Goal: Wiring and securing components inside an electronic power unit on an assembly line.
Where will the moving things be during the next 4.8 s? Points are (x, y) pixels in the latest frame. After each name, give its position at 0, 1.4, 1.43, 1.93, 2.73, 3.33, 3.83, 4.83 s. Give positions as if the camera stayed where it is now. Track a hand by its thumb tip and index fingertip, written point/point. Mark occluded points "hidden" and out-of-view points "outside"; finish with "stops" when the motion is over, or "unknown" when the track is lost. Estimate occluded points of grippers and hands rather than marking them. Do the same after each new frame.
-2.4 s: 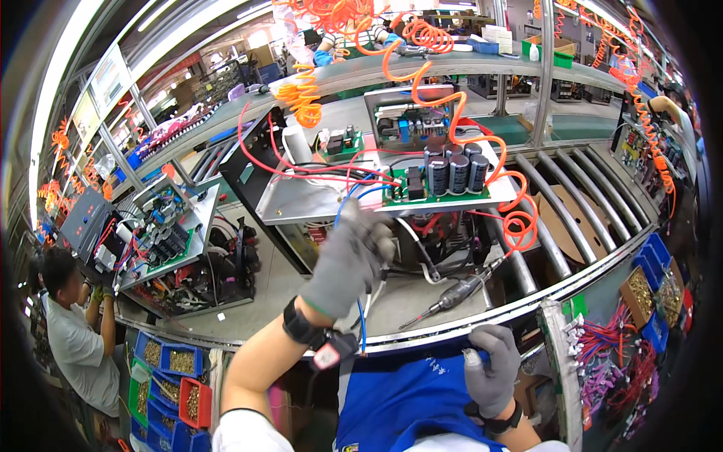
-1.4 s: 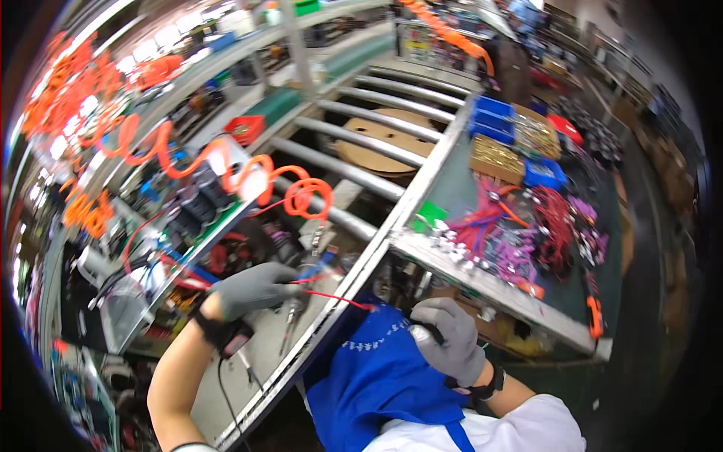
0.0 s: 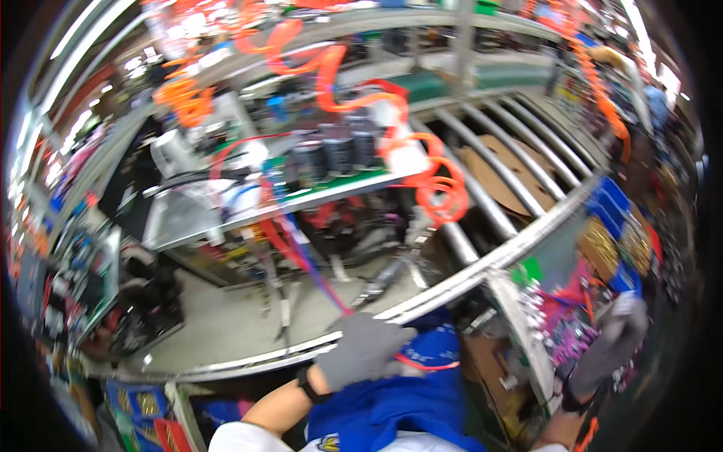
long blue wire: (296, 243) (282, 242) (282, 242) (285, 277) (288, 251) stops
long red wire: (303, 258) (250, 224) (247, 223) (296, 289) (268, 287) (281, 283) (275, 289) (276, 289)
thin red lead with white connector: hidden (376, 383) (376, 383) (377, 385) (427, 377) (416, 366) (370, 373) (356, 374)
left hand: (416, 366)/(406, 335) (281, 236)/(284, 238) (273, 234)/(278, 237) (352, 358)/(363, 367) (351, 376)/(352, 358) (367, 358)/(370, 361) (361, 364)/(365, 362) (365, 368)/(375, 368)
right hand: (612, 318)/(612, 311) (375, 389)/(375, 377) (376, 388)/(375, 377) (365, 398)/(362, 385) (383, 396)/(383, 391) (377, 379)/(381, 371) (389, 373)/(389, 366) (390, 362)/(384, 352)

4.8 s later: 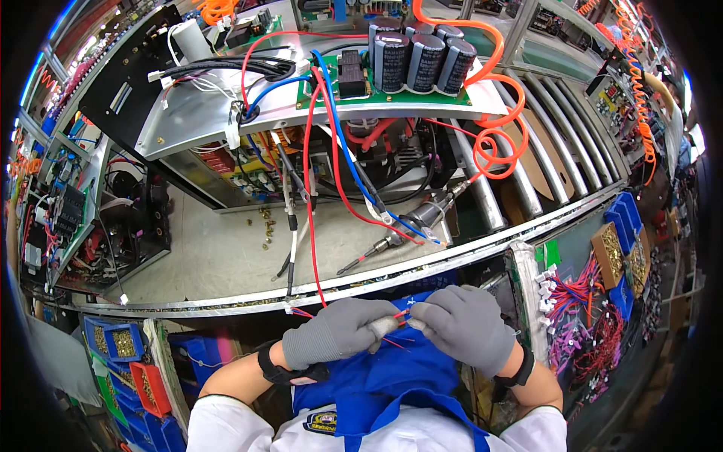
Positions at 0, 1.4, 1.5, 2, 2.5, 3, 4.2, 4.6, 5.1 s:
long blue wire: (354, 172) (354, 172) (354, 172) (354, 172) (354, 172) (354, 172) (354, 172) (354, 172) (365, 182)
long red wire: (310, 215) (305, 206) (304, 201) (301, 199) (300, 197) (299, 202) (286, 195) (287, 187) (297, 191)
thin red lead with white connector: (378, 331) (353, 320) (355, 322) (357, 321) (359, 314) (358, 317) (350, 260) (394, 258) (415, 365)
left hand: (392, 325)/(399, 326) (381, 323)/(379, 319) (382, 325)/(380, 323) (383, 321)/(385, 316) (379, 318)/(379, 315) (377, 314)/(379, 314) (377, 264)/(372, 259) (408, 266)/(406, 249) (428, 324)/(437, 304)
right hand: (419, 322)/(417, 311) (403, 323)/(404, 304) (395, 329)/(398, 304) (394, 329)/(396, 297) (402, 320)/(393, 305) (409, 297)/(399, 301) (372, 318)/(365, 303) (427, 257)/(425, 226) (436, 336)/(443, 326)

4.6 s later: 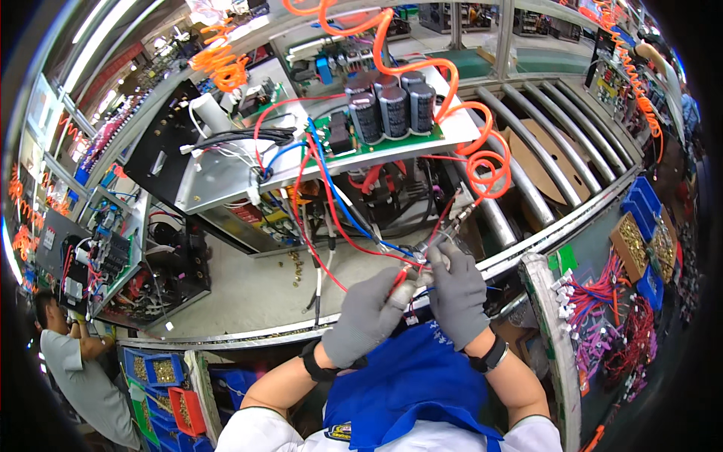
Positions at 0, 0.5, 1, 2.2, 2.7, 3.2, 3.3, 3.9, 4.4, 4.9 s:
long blue wire: (342, 209) (350, 222) (333, 234) (317, 233) (318, 237) (321, 238) (320, 237) (304, 232) (307, 234) (313, 227)
thin red lead with white connector: (399, 282) (424, 376) (404, 365) (387, 296) (392, 309) (382, 317) (380, 316) (378, 316) (382, 314) (375, 303)
left hand: (410, 288)/(410, 274) (434, 339)/(440, 320) (413, 320)/(412, 311) (394, 309)/(393, 299) (397, 325)/(397, 312) (391, 340)/(393, 319) (392, 342)/(391, 323) (391, 326)/(389, 314) (392, 328)/(393, 317) (391, 320)/(394, 311)
right hand: (437, 280)/(430, 253) (446, 351)/(450, 340) (441, 329)/(435, 307) (431, 321)/(423, 307) (432, 314)/(419, 304) (418, 312)/(407, 303) (418, 313)/(404, 304) (409, 321)/(398, 318) (407, 321)/(396, 304) (405, 315)/(400, 292)

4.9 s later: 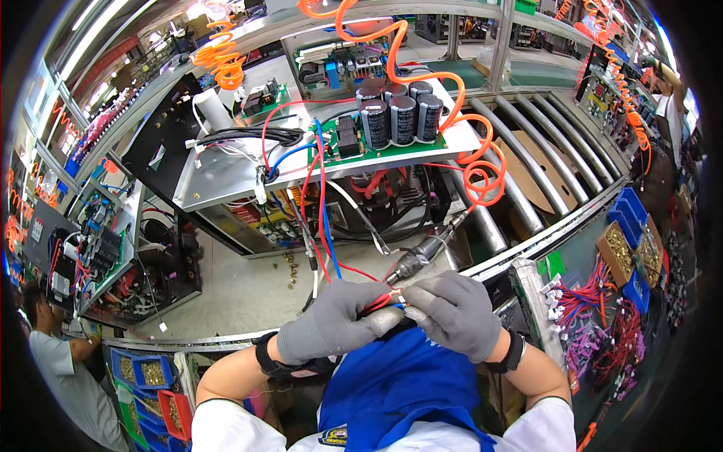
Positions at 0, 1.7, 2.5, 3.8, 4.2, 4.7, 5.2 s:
long blue wire: (327, 226) (319, 228) (301, 230) (315, 230) (298, 236) (308, 230) (311, 231)
long red wire: (307, 226) (311, 234) (294, 233) (274, 234) (256, 237) (265, 235) (270, 234)
long red wire: (324, 246) (316, 240) (301, 224) (311, 228) (300, 225) (303, 230) (308, 229)
thin red lead with white connector: (378, 303) (399, 309) (438, 330) (388, 328) (398, 311) (400, 316) (396, 309)
left hand: (395, 319)/(396, 311) (399, 317)/(404, 303) (383, 325)/(386, 317) (395, 293)/(391, 300) (365, 294)/(356, 298) (390, 303)/(382, 305) (398, 319)/(391, 315)
right hand: (408, 314)/(405, 291) (364, 318)/(362, 301) (448, 340)/(448, 331) (394, 329)/(405, 323) (440, 318)/(440, 308) (430, 322)/(428, 311) (428, 313)/(423, 305)

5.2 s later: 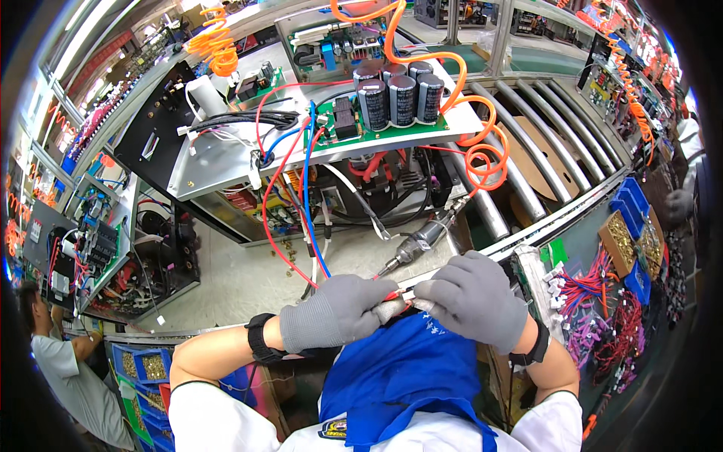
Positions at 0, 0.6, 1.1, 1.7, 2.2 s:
long red wire: (265, 220) (274, 217) (282, 214) (277, 219) (274, 216)
right hand: (430, 301)/(425, 293) (415, 307)/(409, 298) (411, 303)/(403, 299) (411, 299)/(419, 279) (419, 302)/(416, 297)

